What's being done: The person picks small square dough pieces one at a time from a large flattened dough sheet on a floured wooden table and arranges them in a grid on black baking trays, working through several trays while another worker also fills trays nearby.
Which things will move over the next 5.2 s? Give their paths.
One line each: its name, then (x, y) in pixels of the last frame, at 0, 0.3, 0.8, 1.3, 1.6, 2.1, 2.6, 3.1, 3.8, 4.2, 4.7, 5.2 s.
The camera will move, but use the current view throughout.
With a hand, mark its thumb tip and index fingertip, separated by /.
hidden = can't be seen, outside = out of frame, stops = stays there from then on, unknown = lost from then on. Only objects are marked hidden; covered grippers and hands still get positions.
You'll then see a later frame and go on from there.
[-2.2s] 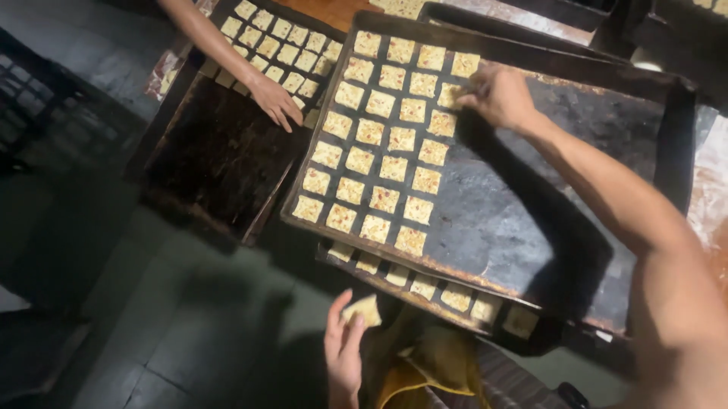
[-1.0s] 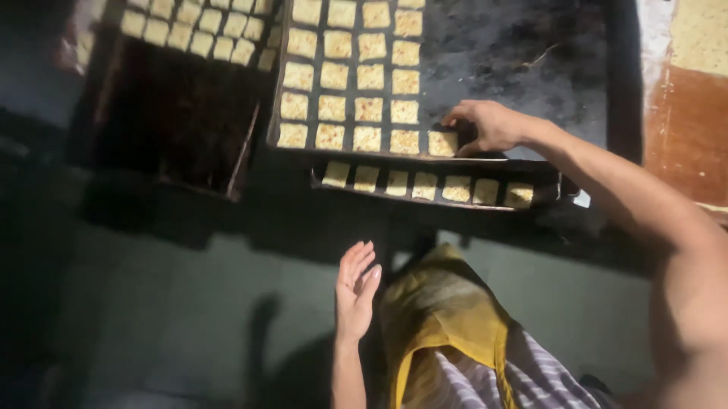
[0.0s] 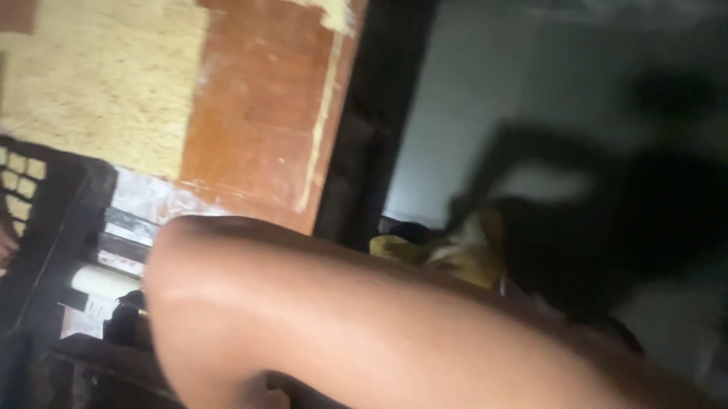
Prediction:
square dough piece: hidden hidden hidden (171, 80) (218, 113) (257, 164) (310, 251) (360, 338) outside outside outside outside
square dough piece: hidden hidden hidden hidden hidden (142, 84) (195, 203) outside outside outside outside outside
left hand: (356, 374)/(349, 350) (289, 258)/(279, 247) (245, 170)/(245, 168) (202, 78)/(205, 79) (185, 104)/(191, 101) (233, 155)/(236, 159) (303, 264)/(300, 265) (359, 367)/(355, 366) outside outside outside outside
right hand: (299, 322)/(279, 325) (221, 342)/(215, 347) (195, 95)/(197, 80) (149, 72)/(155, 63) (175, 87)/(173, 84) (136, 88)/(144, 76) (188, 198)/(179, 203) outside outside outside outside outside

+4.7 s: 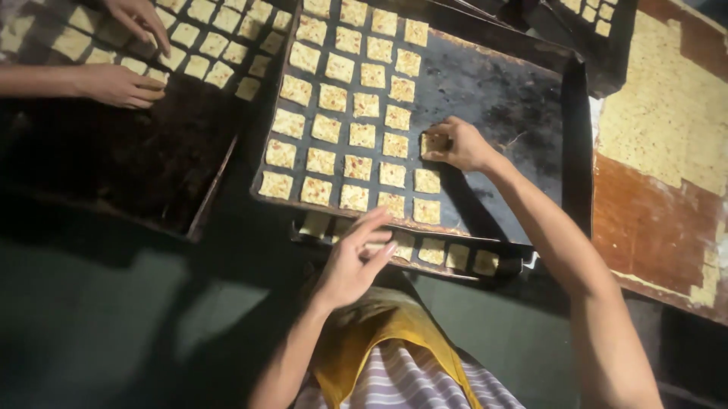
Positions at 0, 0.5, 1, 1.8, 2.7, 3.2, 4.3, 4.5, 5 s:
square dough piece: (432, 144) (433, 150) (455, 155) stops
square dough piece: hidden hidden hidden hidden (627, 184) (650, 222) (567, 305) (522, 334) (457, 357)
square dough piece: hidden hidden hidden hidden hidden hidden (656, 204) (642, 199) (502, 138)
left hand: (392, 247)/(387, 208) (405, 286)/(415, 269) (527, 346)/(537, 333) (656, 348)/(654, 341) (679, 255)/(667, 249) (645, 213)/(637, 215) (566, 307)/(556, 296) (523, 338)/(513, 325) (455, 362)/(441, 347)
right hand: (430, 156)/(432, 132) (440, 166)/(449, 131) outside outside (632, 177)/(623, 178) (660, 216)/(654, 212) (656, 212)/(650, 193) (642, 206)/(640, 183) (500, 142)/(497, 125)

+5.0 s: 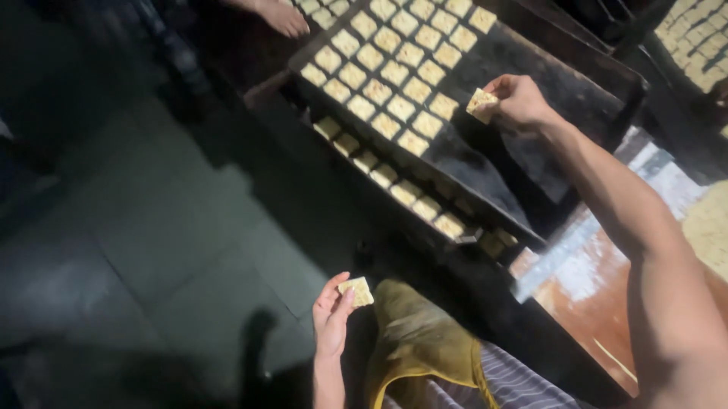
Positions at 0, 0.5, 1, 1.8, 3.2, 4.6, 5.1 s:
square dough piece: (444, 107) (444, 107) (413, 121) (418, 91) stops
square dough piece: (356, 292) (287, 234) (293, 214) (333, 173) (491, 86) (454, 97) (454, 97)
square dough piece: (482, 105) (433, 100) (431, 102) (431, 94) (440, 73) stops
left hand: (350, 292)/(347, 276) (279, 223)/(278, 208) (286, 205)/(288, 188) (328, 162)/(330, 146) (351, 126)/(359, 118) (400, 295)/(414, 293) outside
right hand: (480, 108)/(483, 94) (437, 110)/(442, 90) (417, 140)/(421, 123) (430, 119)/(442, 89) (473, 93)/(495, 79) unknown

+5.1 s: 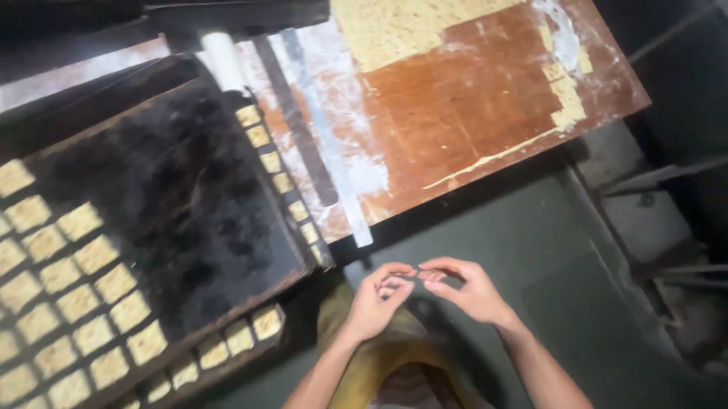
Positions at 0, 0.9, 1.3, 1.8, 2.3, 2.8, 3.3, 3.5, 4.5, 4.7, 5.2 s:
square dough piece: hidden hidden (535, 68) (535, 68) (530, 67) (487, 112) (468, 130) (466, 138) (433, 340) (398, 400) outside
square dough piece: hidden hidden hidden hidden hidden hidden (534, 90) (539, 79) (332, 216) (233, 229) (96, 227)
left hand: (411, 291)/(413, 275) (490, 124)/(484, 117) (513, 103)/(508, 98) (508, 99)/(504, 94) (503, 98)/(498, 91) (488, 102)/(482, 99) (474, 125)/(466, 119) (470, 129)/(460, 124) (440, 339)/(417, 338) (401, 408)/(380, 404) outside
right hand: (431, 286)/(423, 267) (546, 109)/(554, 104) (530, 74)/(538, 63) (563, 63)/(565, 59) (525, 63)/(524, 60) (496, 94)/(492, 86) (539, 95)/(531, 84) (541, 82)/(538, 73) (333, 214)/(310, 204) (231, 228)/(210, 219) (98, 218)/(81, 200)

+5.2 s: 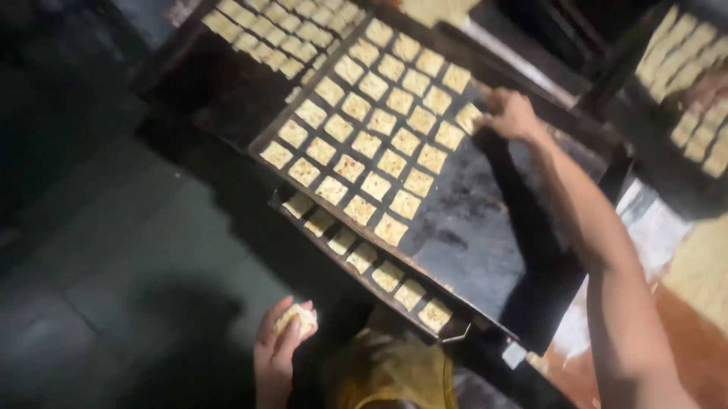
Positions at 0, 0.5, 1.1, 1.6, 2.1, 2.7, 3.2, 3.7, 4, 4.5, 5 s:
square dough piece: (297, 322) (304, 241) (449, 159) (511, 105) (521, 95) (485, 81) (485, 81) (468, 100) (474, 102) (488, 90) hidden
square dough piece: (469, 117) (465, 105) (492, 109) (492, 109) (492, 109) (492, 109) (492, 109) hidden hidden hidden hidden
left hand: (298, 322)/(294, 301) (300, 243)/(303, 220) (384, 203)/(393, 166) (272, 248)/(273, 225) (286, 245)/(292, 226) (364, 238)/(381, 224) (481, 128)/(479, 108) (483, 118)/(472, 90) (483, 112)/(476, 85) (515, 110)/(513, 86) outside
right hand: (479, 116)/(488, 102) (459, 123)/(462, 102) (464, 155)/(463, 136) (508, 107)/(527, 105) (509, 102)/(529, 103) (657, 342)/(627, 310) outside outside outside outside outside

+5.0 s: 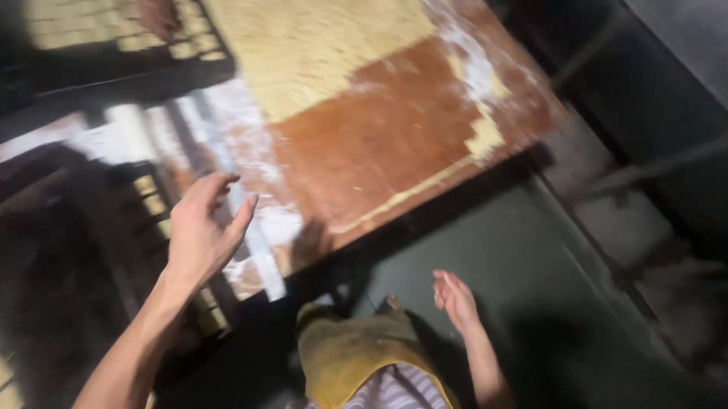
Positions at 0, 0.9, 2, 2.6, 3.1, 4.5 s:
square dough piece: hidden (483, 150) (477, 115) (373, 207) (269, 331) outside
square dough piece: hidden hidden (486, 104) (402, 106) (242, 188) (85, 400)
left hand: (250, 198)/(233, 176) (471, 156)/(467, 147) (483, 114)/(474, 114) (378, 208)/(367, 203) (276, 331)/(255, 327) outside
right hand: (447, 277)/(435, 276) (490, 160)/(494, 155) (489, 103)/(485, 95) (407, 95)/(398, 96) (249, 187)/(224, 177) outside/(64, 387)

